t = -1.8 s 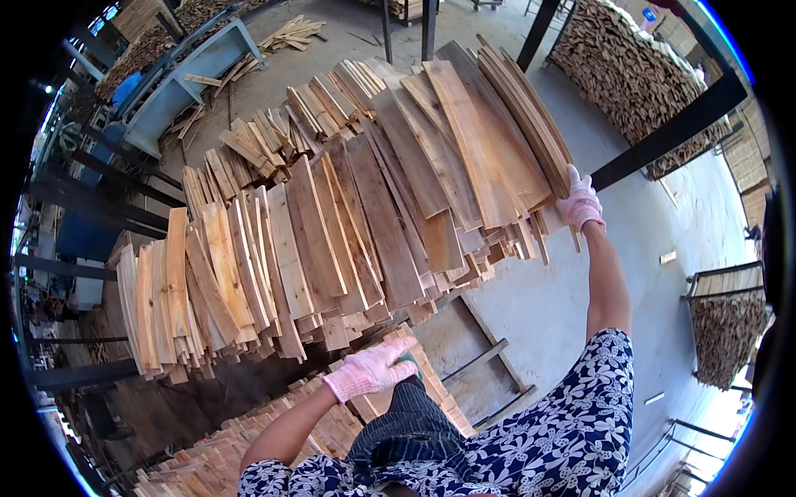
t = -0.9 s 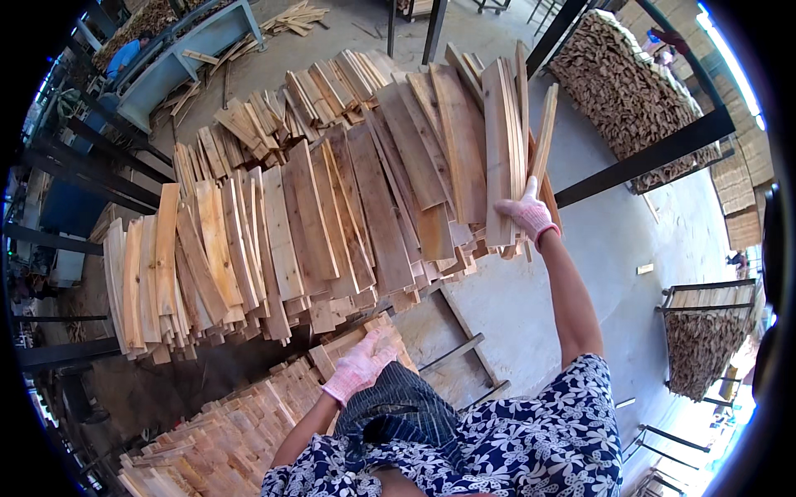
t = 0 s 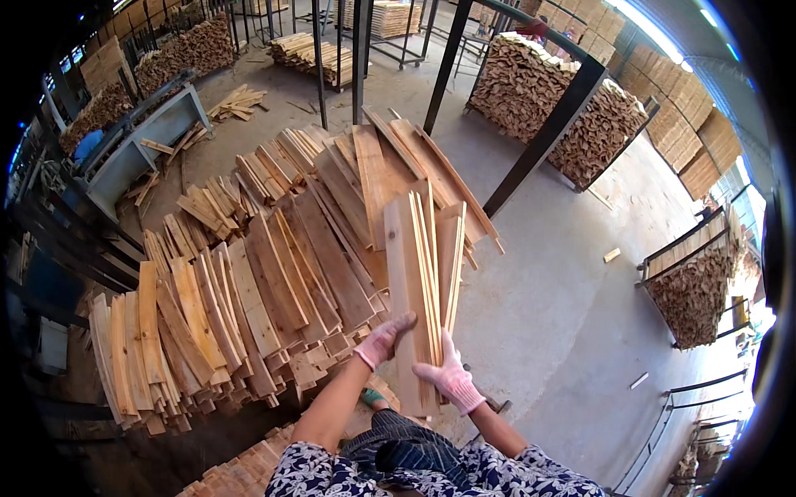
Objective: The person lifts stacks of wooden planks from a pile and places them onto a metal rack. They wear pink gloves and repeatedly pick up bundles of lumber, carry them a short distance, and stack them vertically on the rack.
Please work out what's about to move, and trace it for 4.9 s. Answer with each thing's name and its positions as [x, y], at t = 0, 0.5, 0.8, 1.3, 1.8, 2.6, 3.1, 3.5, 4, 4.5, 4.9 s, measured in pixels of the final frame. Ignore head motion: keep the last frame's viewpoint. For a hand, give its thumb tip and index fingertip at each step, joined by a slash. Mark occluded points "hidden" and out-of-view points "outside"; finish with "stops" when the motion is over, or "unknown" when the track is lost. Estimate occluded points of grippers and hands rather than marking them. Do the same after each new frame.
bundle of pale wooden planks: [420, 292] [379, 312] [235, 329] outside hidden hidden hidden hidden hidden hidden hidden
left hand: [409, 314]/[420, 317] [370, 342]/[368, 317] [257, 396]/[240, 357] unknown
right hand: [418, 364]/[450, 322] [412, 315]/[395, 312] [275, 323]/[266, 325] unknown

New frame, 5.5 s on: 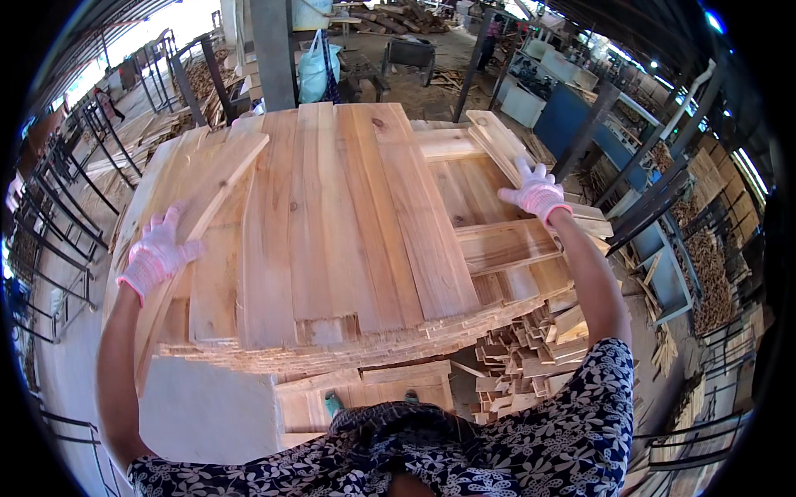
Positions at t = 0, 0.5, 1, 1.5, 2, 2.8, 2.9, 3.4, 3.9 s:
bundle of pale wooden planks: [187, 236] [192, 232] [104, 266] [248, 418] [263, 337] [279, 355] [253, 379] [232, 336] [217, 355]
bundle of narrow yellowish slats: [529, 180] [538, 196] [476, 158] [331, 194] [313, 190] [304, 183] [311, 173] [266, 110] [218, 133]
left hand: [197, 254]/[176, 206] [196, 251]/[180, 200] [112, 292]/[87, 240] [189, 421]/[190, 405] [225, 330]/[215, 354] [244, 345]/[234, 371] [212, 377]/[210, 389] [211, 323]/[207, 363] [246, 339]/[212, 370]
right hand: [508, 191]/[528, 157] [522, 207]/[534, 170] [458, 180]/[446, 126] [335, 202]/[314, 152] [331, 193]/[306, 145] [322, 186]/[299, 138] [330, 183]/[306, 135] [271, 123]/[253, 80] [225, 147]/[212, 121]

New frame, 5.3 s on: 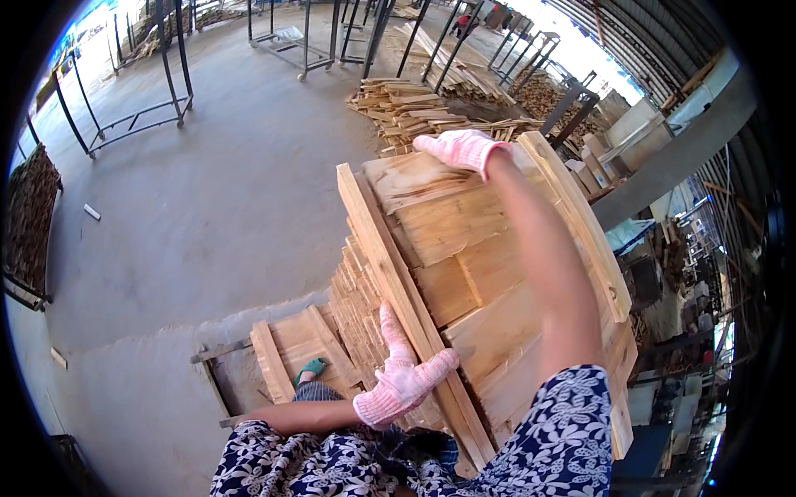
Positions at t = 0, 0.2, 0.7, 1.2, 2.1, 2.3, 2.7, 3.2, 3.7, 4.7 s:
bundle of pale wooden planks: [408, 311] [393, 298] [389, 290] [395, 292] [498, 257] [499, 253] [490, 255] [507, 268] stops
left hand: [451, 356]/[378, 304] [427, 328]/[355, 292] [424, 308]/[355, 270] [415, 290]/[355, 246] [526, 336]/[556, 286] [507, 318]/[550, 272] [486, 319]/[532, 270] [442, 93]/[441, 93] [470, 94]/[477, 99] [638, 350]/[657, 359]
right hand: [417, 144]/[431, 145] [421, 146]/[432, 147] [428, 148]/[429, 146] [435, 164]/[443, 141] [526, 355]/[545, 299] [526, 354]/[547, 299] [513, 370]/[535, 314] [617, 398]/[625, 387] [622, 408]/[603, 417] [614, 470]/[639, 467]

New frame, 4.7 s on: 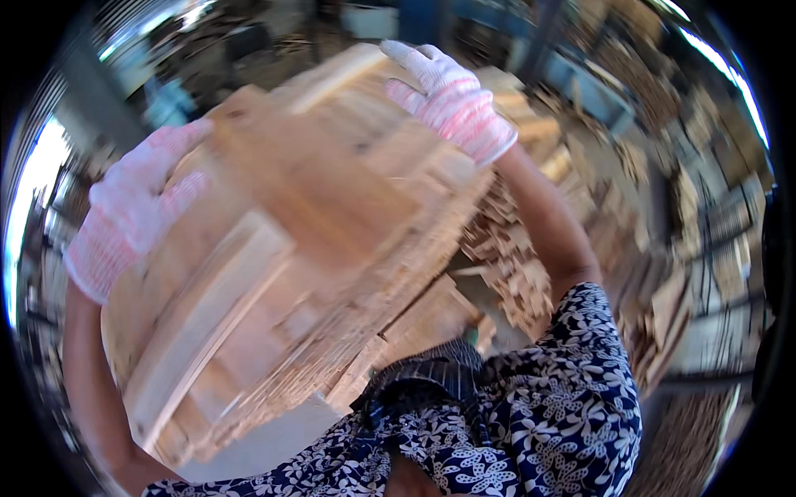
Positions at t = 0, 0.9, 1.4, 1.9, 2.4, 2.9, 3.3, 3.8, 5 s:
orange knotted plank: hidden [527, 120] [521, 126] [587, 179] [588, 220] [580, 233] [570, 146] [435, 100] hidden
bunch of brown wooden planks: hidden [592, 227] [592, 227] [591, 232] [596, 238] [589, 238] [573, 145] [411, 78] hidden
left hand: [189, 182]/[202, 129] [536, 187]/[526, 183] [490, 146]/[493, 127] [574, 213]/[564, 205] [569, 262]/[556, 247] [549, 287]/[544, 284] [572, 218]/[546, 194] [471, 156]/[405, 155] [562, 182]/[561, 162]
right hand: [394, 92]/[394, 50] [578, 259]/[598, 267] [585, 270]/[594, 283] [584, 266]/[591, 281] [573, 267]/[577, 269] [566, 264]/[557, 267] [577, 177]/[562, 179] [430, 91]/[418, 66] [438, 75]/[415, 60]

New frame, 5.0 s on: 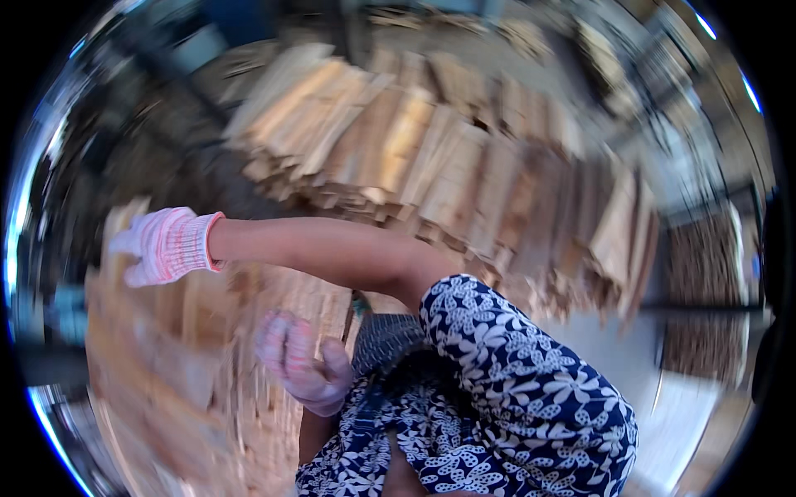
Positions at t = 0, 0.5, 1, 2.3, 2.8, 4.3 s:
bunch of wide tan planks: [616, 230] [616, 230] [632, 257] [533, 266] [475, 169] [167, 457]
left hand: [331, 334]/[311, 317] [498, 311]/[500, 296] [605, 279]/[593, 275] [505, 319]/[504, 325] [497, 295]/[455, 232] outside/[186, 488]
right hand: [136, 284]/[127, 246] [620, 310]/[624, 309] [628, 291]/[633, 301] [547, 295]/[524, 290] [510, 220]/[481, 211] [164, 246]/[166, 212]

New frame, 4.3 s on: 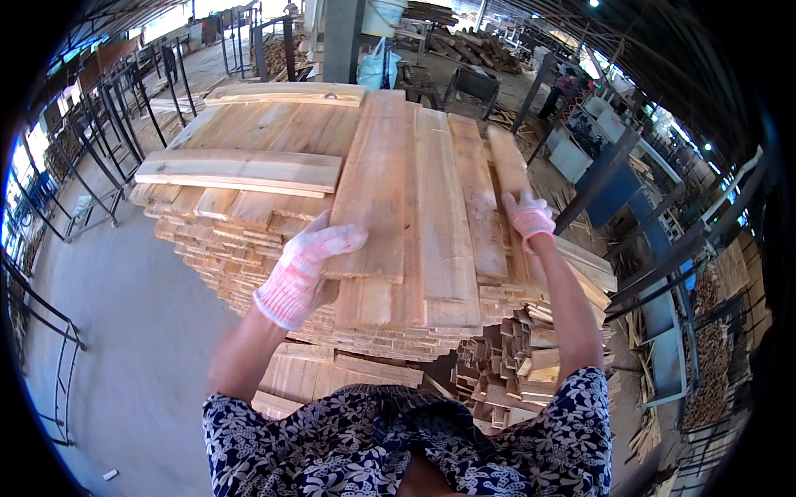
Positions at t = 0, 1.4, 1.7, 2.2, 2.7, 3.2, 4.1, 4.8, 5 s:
bunch of wide tan planks: [376, 186] [381, 165] stops
bunch of narrow cream planks: [442, 211] [430, 218] [427, 184] [414, 192] [516, 195] [406, 199] [399, 314] [463, 302] [460, 278]
golden brown plank: [514, 193] [499, 194] [515, 193] [540, 219] [549, 244] [530, 220] stops
left hand: [355, 257]/[355, 202] [458, 202]/[436, 169] [459, 159]/[434, 137] [450, 179]/[430, 150] [550, 142]/[528, 129] [434, 192]/[413, 167] [374, 304]/[346, 287] [431, 274]/[432, 277] [438, 261]/[438, 263]
right hand: [508, 198]/[522, 195] [480, 184]/[506, 169] [492, 186]/[506, 169] [523, 211]/[524, 200] [551, 135]/[530, 134] [514, 186]/[522, 182] [517, 162]/[522, 161] [510, 159]/[514, 158] [512, 156]/[512, 155]

